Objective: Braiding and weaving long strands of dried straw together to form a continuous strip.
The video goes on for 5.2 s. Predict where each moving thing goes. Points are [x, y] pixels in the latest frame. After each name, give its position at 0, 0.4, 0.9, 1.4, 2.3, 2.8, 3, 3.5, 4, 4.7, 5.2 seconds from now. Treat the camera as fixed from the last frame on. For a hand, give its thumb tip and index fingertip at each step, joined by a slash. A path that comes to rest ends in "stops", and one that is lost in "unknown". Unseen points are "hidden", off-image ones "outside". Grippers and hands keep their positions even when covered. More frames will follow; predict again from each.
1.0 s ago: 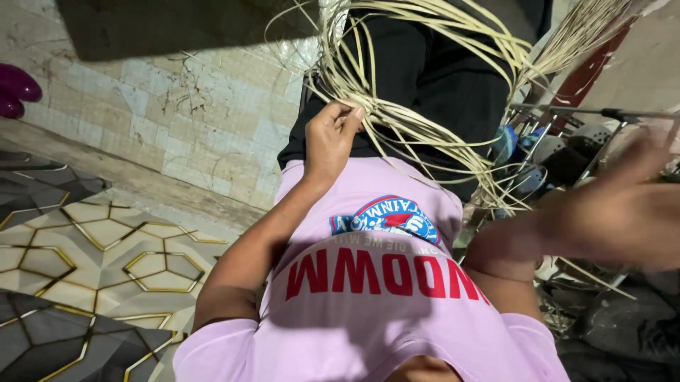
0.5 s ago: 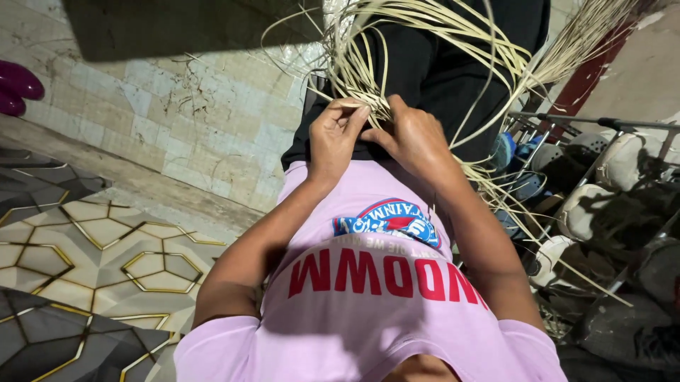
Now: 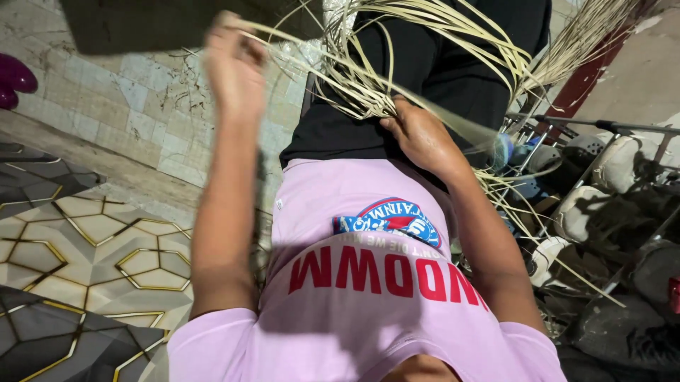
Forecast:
left hand: [234, 25]/[236, 22] [242, 25]/[207, 13] [366, 97]/[355, 93] [360, 111]/[352, 110] [366, 103]/[364, 101] [363, 106]/[364, 102] [363, 105]/[360, 108] [363, 105]/[361, 105] [365, 104]/[367, 108] [366, 114]/[368, 109] [367, 119]/[367, 113]
right hand: [387, 123]/[398, 123] [383, 123]/[395, 121] [377, 122]/[394, 119] [378, 106]/[385, 111] [374, 110]/[384, 110] [383, 116]/[383, 113] [388, 99]/[389, 101] [384, 122]/[383, 111] [380, 93]/[387, 98] [374, 128]/[381, 127] [380, 114]/[383, 115]

